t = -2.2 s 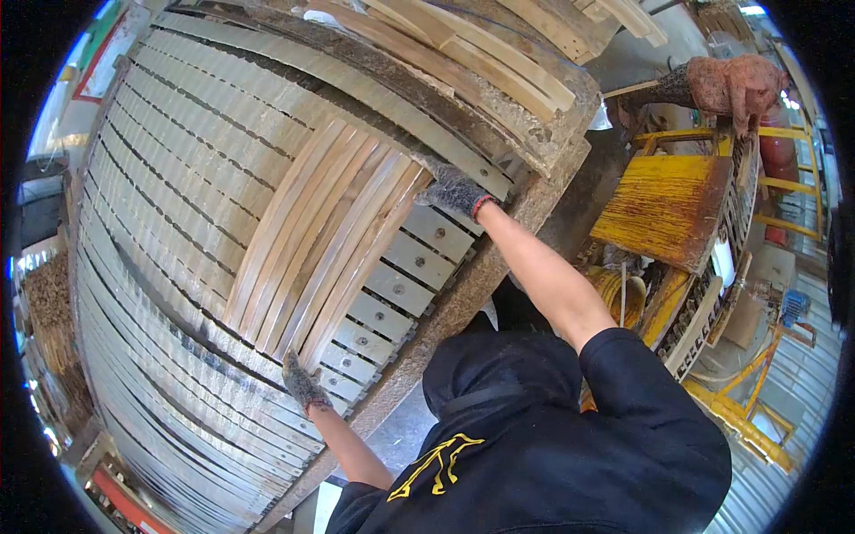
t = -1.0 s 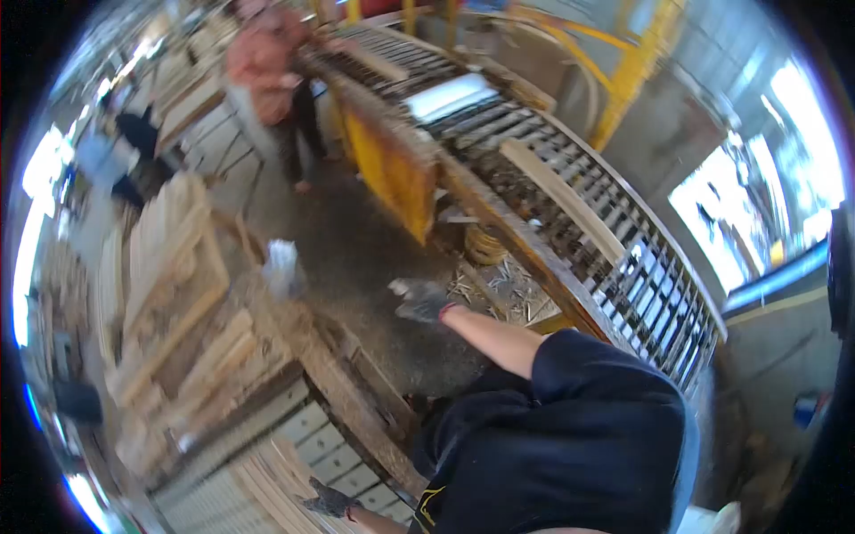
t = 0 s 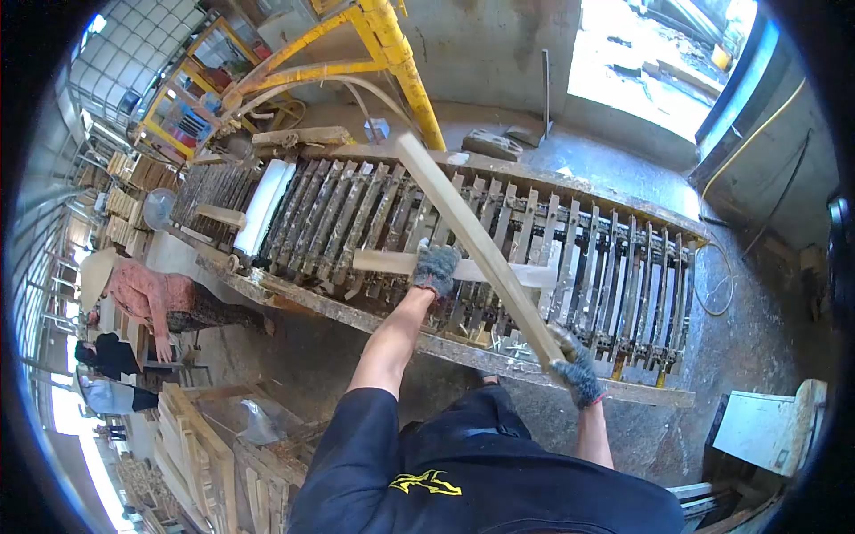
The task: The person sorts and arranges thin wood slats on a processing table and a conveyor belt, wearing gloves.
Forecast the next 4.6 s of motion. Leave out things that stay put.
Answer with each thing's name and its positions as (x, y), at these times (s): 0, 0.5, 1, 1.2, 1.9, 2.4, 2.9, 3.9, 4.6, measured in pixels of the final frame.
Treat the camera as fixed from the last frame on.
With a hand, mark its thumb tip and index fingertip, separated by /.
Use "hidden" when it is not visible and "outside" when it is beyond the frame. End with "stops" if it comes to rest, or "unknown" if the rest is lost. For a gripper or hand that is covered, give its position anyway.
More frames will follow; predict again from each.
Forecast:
wooden slat: (481, 251) (361, 232) (264, 493) (286, 527) outside outside outside outside outside
wooden slat: (454, 268) (317, 326) (262, 506) outside outside outside outside outside outside
left hand: (446, 267)/(449, 259) (304, 325)/(327, 307) (271, 504)/(268, 487) (284, 532)/(287, 523) outside outside outside outside outside
right hand: (548, 360)/(551, 328) (440, 361)/(440, 315) (306, 506)/(288, 501) outside (324, 526)/(304, 519) (325, 530)/(311, 529) outside outside outside

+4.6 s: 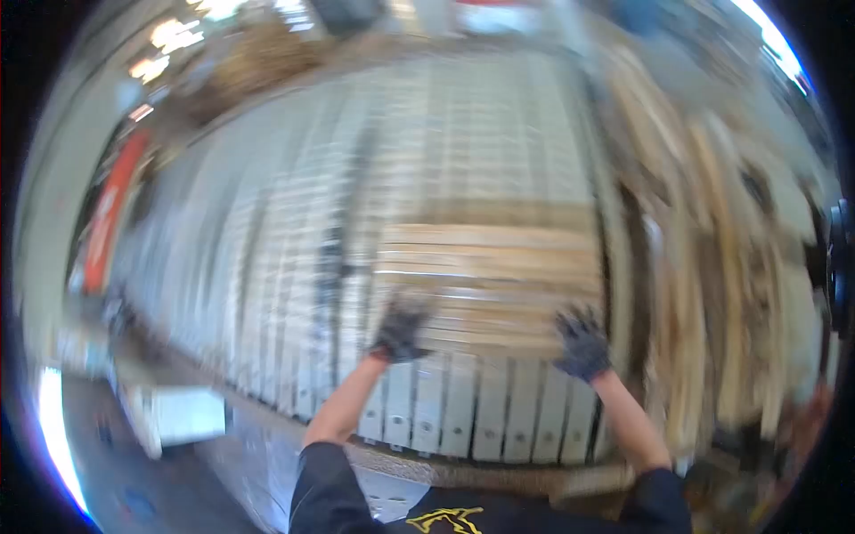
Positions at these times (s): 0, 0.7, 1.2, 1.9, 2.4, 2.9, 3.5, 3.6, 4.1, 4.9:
wooden slat: (488, 346) (465, 324) (494, 328) stops
wooden slat: (488, 335) (468, 313) (493, 318) stops
wooden slat: hidden hidden hidden outside outside outside hidden outside (511, 452) (488, 401)
wooden slat: hidden hidden hidden hidden outside hidden hidden hidden (513, 477) (498, 398)
left hand: (435, 351)/(434, 307) (429, 330)/(425, 295) (472, 456)/(473, 429) outside outside outside outside outside (493, 424)/(503, 398) (376, 355)/(367, 350)
right hand: (551, 362)/(556, 321) (536, 365)/(546, 326) outside outside outside outside outside outside (531, 509)/(532, 501) (557, 427)/(582, 407)

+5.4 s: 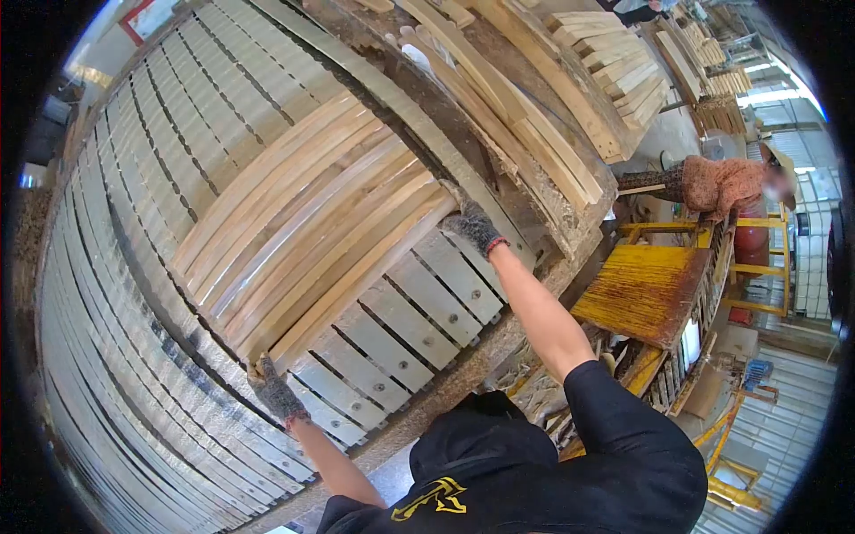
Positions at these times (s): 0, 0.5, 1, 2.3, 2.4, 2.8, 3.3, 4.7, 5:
wooden slat: (664, 407) (664, 407) (664, 407) outside outside (646, 474) (638, 258) (399, 352) (383, 335)
wooden slat: (731, 277) (731, 277) (731, 277) (559, 527) (571, 532) (662, 463) (671, 295) (391, 344) (376, 329)
left hand: (262, 355)/(256, 352) (268, 336)/(233, 340) (584, 352)/(592, 322) (566, 524)/(573, 524) (581, 525)/(584, 523) (666, 468)/(653, 476) (664, 348)/(662, 330) (332, 386)/(301, 387) (290, 399)/(281, 403)
right hand: (440, 224)/(441, 183) (418, 214)/(419, 193) (600, 478)/(600, 477) outside outside (610, 508)/(618, 509) (598, 385)/(627, 375) (462, 303)/(469, 266) (457, 289)/(459, 250)

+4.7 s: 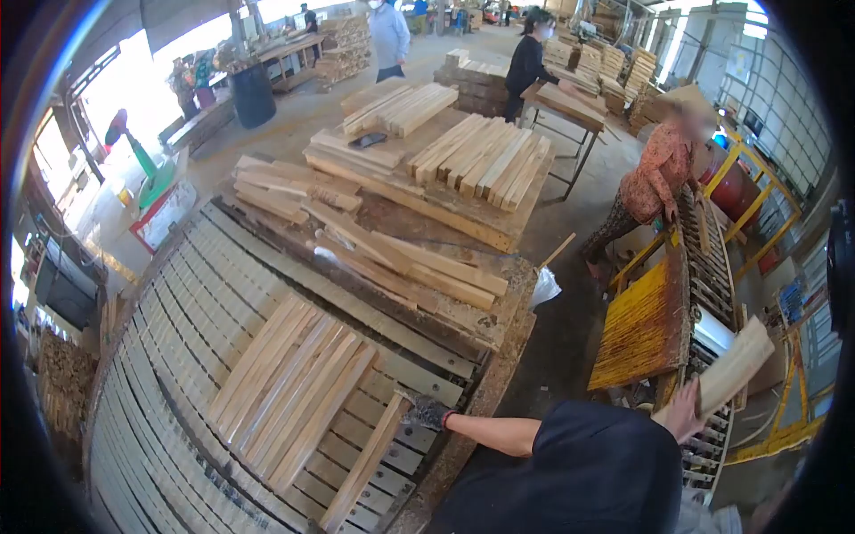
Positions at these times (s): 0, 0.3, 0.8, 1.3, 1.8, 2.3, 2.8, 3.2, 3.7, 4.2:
wooden slat: (369, 462) (356, 452) (343, 427) (342, 426) (340, 426) (351, 418) stops
wooden slat: (363, 458) (346, 448) (333, 419) (332, 418) (331, 419) (339, 416) stops
left hand: (325, 492)/(305, 496) (300, 506)/(297, 513) (282, 477)/(276, 485) (281, 477)/(281, 481) (277, 482)/(276, 478) (397, 467)/(356, 467) (395, 461)/(362, 452) (425, 441)/(402, 431) (485, 471)/(467, 464) (461, 485)/(444, 482)
right hand: (400, 415)/(400, 388) (391, 406)/(388, 379) (381, 386)/(382, 349) (379, 380)/(375, 345) (380, 383)/(378, 350) (426, 412)/(422, 387) (497, 423)/(498, 409) (623, 443)/(621, 438) (641, 484)/(655, 480) (633, 493)/(644, 485)

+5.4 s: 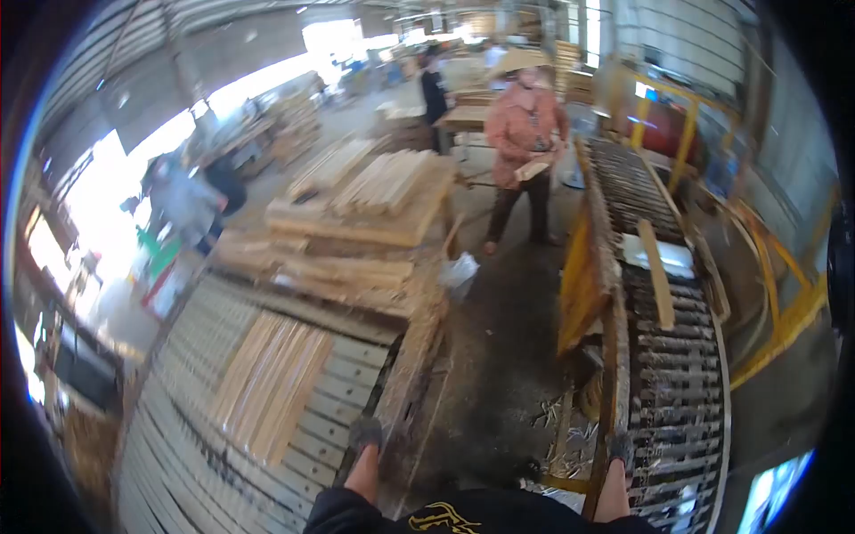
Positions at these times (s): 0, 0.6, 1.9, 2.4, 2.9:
wooden slat: (657, 274) (657, 274) (698, 396) (675, 358) (517, 306)
wooden slat: (536, 168) (536, 168) (665, 363) (655, 346) (530, 296)
left hand: (374, 417)/(368, 425) (537, 417)/(541, 406) (676, 358)/(667, 335) (652, 330)/(659, 333) (520, 296)/(529, 292)
right hand: (608, 435)/(624, 432) (624, 409)/(631, 399) (688, 463)/(697, 447) (679, 432)/(693, 410) (564, 377)/(567, 350)

